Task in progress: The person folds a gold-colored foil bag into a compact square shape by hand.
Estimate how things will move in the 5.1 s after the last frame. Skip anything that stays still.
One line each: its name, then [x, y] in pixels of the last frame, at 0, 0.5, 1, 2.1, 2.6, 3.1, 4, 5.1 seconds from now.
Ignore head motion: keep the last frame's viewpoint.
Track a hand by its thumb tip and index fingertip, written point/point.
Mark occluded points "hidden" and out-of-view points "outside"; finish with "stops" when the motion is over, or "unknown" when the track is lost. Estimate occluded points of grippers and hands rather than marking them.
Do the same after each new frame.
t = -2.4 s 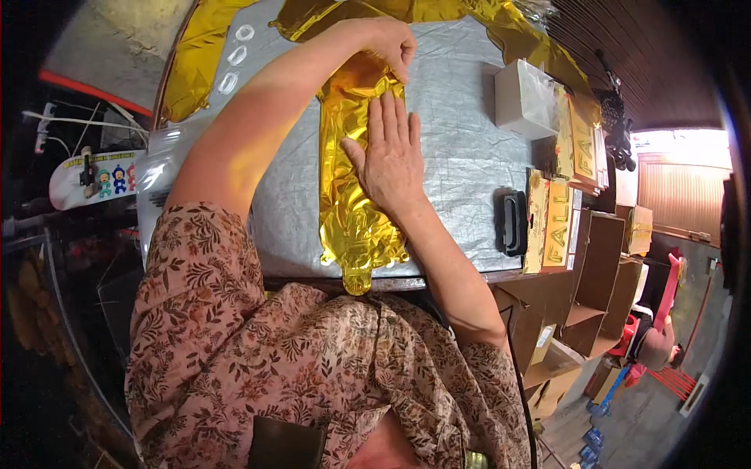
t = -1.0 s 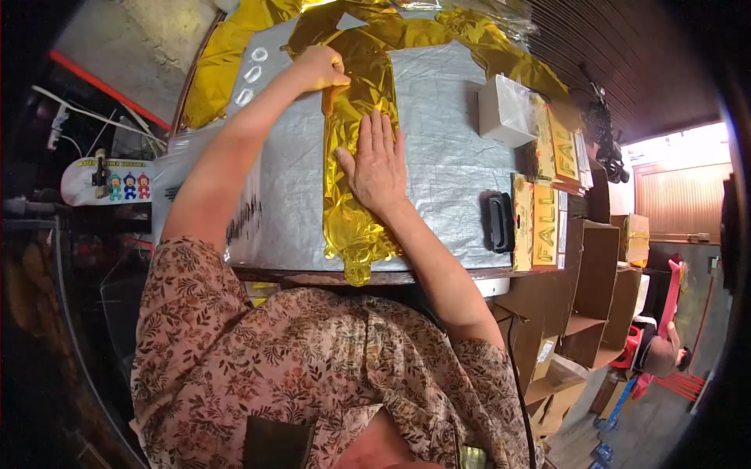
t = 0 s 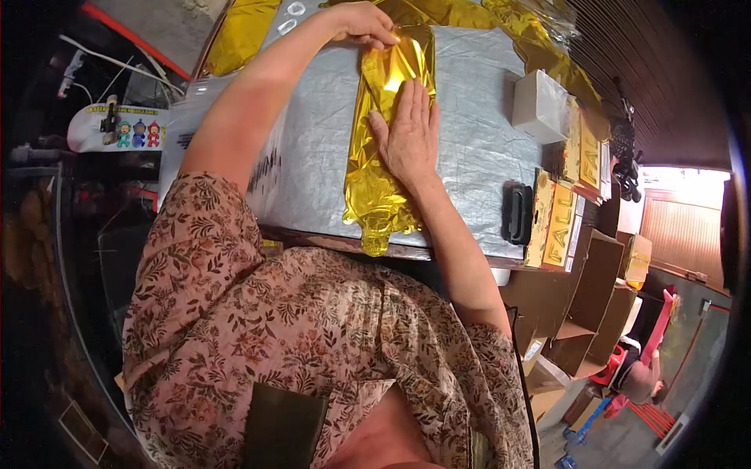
left hand: [391, 42]/[386, 43] [410, 28]/[393, 40] [422, 26]/[410, 39] [425, 48]/[427, 38] [436, 76]/[433, 60] [437, 77]/[434, 59] [428, 80]/[433, 75] [426, 84]/[433, 75]
right hand: [372, 114]/[412, 81] [372, 115]/[415, 80] [380, 110]/[419, 78] [372, 116]/[397, 85] [372, 117]/[397, 84] [361, 139]/[384, 99] [361, 148]/[380, 106] [361, 148]/[385, 105]

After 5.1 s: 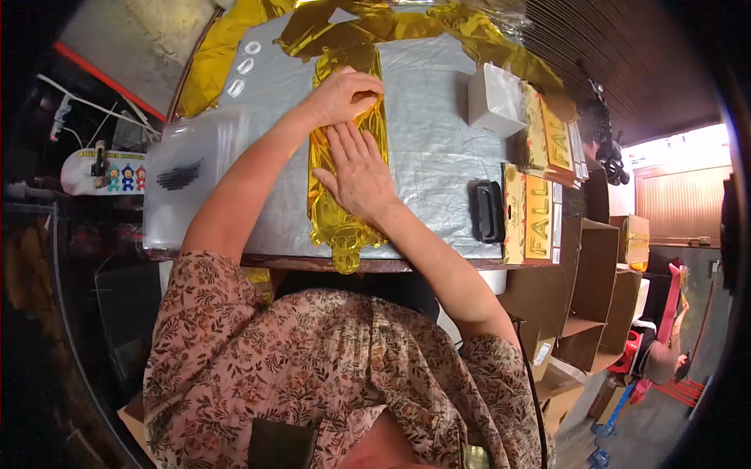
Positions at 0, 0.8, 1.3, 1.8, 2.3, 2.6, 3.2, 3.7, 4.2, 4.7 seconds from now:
gold foil bag: [347, 147] [350, 144] [359, 136] [360, 139] [359, 138] [359, 140] [360, 137] [361, 138] [357, 143] [359, 137]
left hand: [374, 100]/[380, 90] [342, 86]/[344, 75] [327, 83]/[330, 76] [333, 86]/[331, 76] [336, 90]/[330, 75] [334, 110]/[335, 89] [323, 84]/[337, 69] [311, 83]/[332, 69] [334, 91]/[330, 86] [335, 84]/[331, 69]
right hand: [316, 169]/[334, 126] [320, 169]/[336, 128] [330, 156]/[347, 117] [330, 156]/[339, 120] [331, 158]/[341, 120] [331, 157]/[346, 118] [330, 157]/[346, 120] [331, 157]/[346, 121] [331, 157]/[340, 120] [329, 156]/[329, 123]

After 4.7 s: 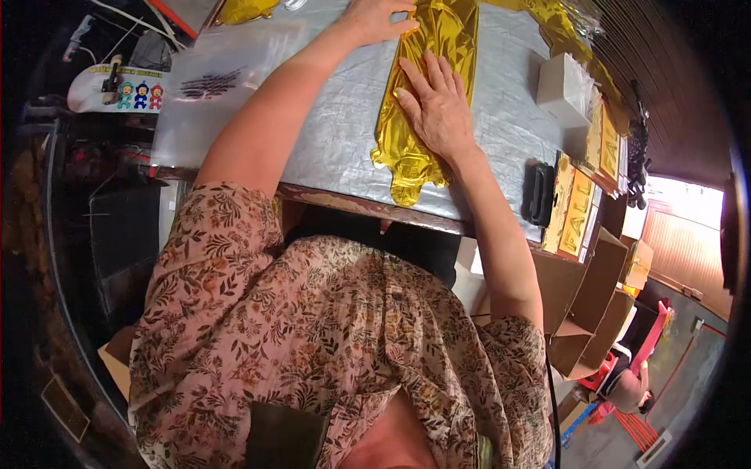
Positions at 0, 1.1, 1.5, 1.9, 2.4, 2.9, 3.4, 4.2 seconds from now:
left hand: [413, 23]/[411, 7] [467, 53]/[467, 45] [469, 51]/[469, 45] [468, 51]/[469, 45] [407, 72]/[416, 53] [402, 98]/[412, 74] [399, 98]/[412, 74] [413, 50]/[417, 35]
right hand: [398, 93]/[405, 58] [395, 100]/[403, 64] [386, 174]/[374, 134] [466, 103]/[460, 82] [467, 107]/[461, 83] [466, 104]/[462, 86] [433, 87]/[430, 67] [430, 89]/[428, 70]

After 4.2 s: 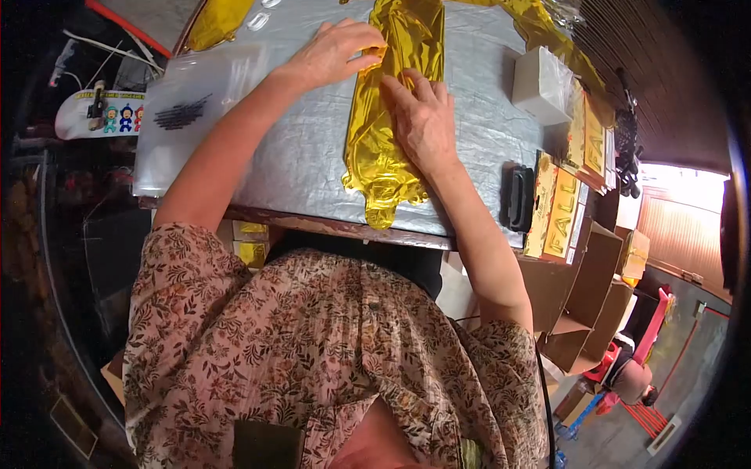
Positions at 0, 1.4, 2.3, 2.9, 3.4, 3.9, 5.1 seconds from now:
left hand: [375, 60]/[379, 44] [356, 133]/[369, 65] [433, 51]/[441, 48] [434, 68]/[442, 48] stops
right hand: [393, 100]/[389, 80] [392, 100]/[388, 82] [395, 103]/[393, 81] [414, 107]/[402, 82] [412, 154]/[423, 111] [463, 100]/[446, 82] [354, 201]/[347, 170]

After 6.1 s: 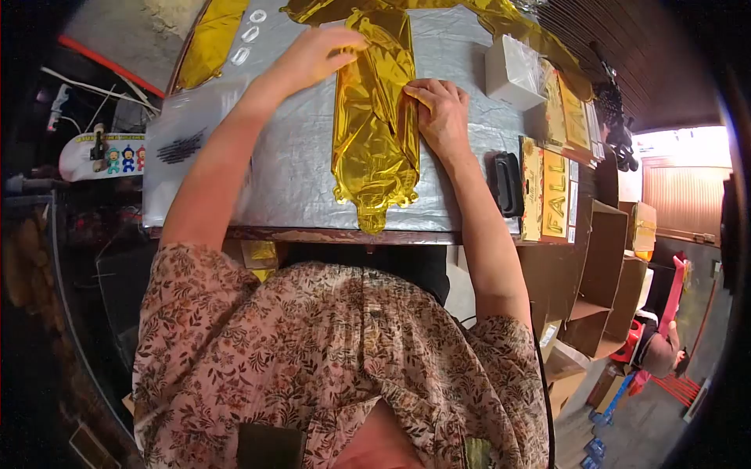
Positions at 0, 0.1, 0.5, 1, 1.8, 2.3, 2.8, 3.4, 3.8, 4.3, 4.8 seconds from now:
gold foil bag: [375, 106] [375, 105] [376, 105] [377, 103] [380, 76] [379, 67] [373, 71] [363, 67] [362, 69] stops
left hand: [353, 58]/[361, 44] [329, 78]/[335, 66] [330, 104]/[344, 99] [356, 109]/[396, 93] [365, 71]/[360, 66] [361, 63]/[365, 61] [332, 92]/[325, 85] [332, 103]/[322, 104] [331, 107]/[318, 112] [330, 111]/[316, 118] [329, 114]/[312, 120]
right hand: [421, 101]/[408, 89] [418, 100]/[408, 90] [422, 102]/[409, 90] [424, 102]/[408, 90] [412, 94]/[409, 83] [406, 98]/[412, 93] [404, 97]/[410, 91] [401, 98]/[413, 98] [398, 102]/[411, 101] [398, 105]/[409, 99] [386, 100]/[409, 72]

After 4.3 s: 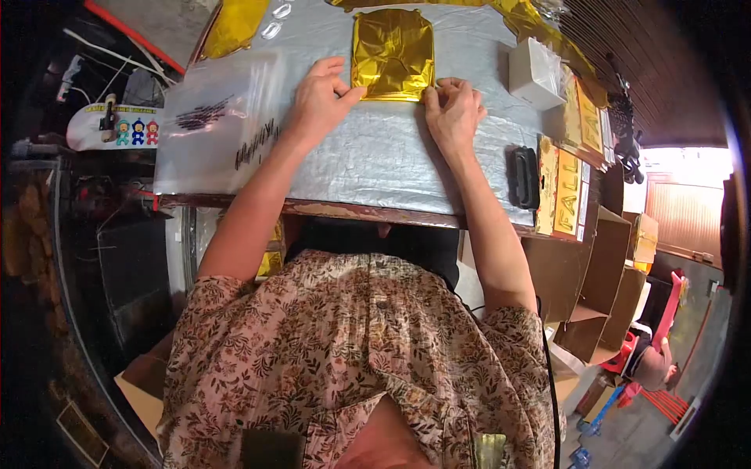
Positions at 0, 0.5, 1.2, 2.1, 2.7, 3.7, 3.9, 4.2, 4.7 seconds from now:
left hand: [361, 91]/[345, 96] [359, 94]/[342, 97] [356, 83]/[350, 62] [378, 55]/[369, 28] [402, 38]/[393, 17] [426, 84]/[394, 31] [426, 88]/[396, 34] [425, 84]/[393, 33] [389, 35]/[381, 20]
right hand: [427, 92]/[438, 88] [417, 85]/[441, 62] [380, 69]/[407, 41] [382, 68]/[408, 43] [384, 70]/[409, 43] [424, 43]/[437, 44] [422, 40]/[444, 45] [424, 41]/[446, 50] [433, 44]/[440, 46]

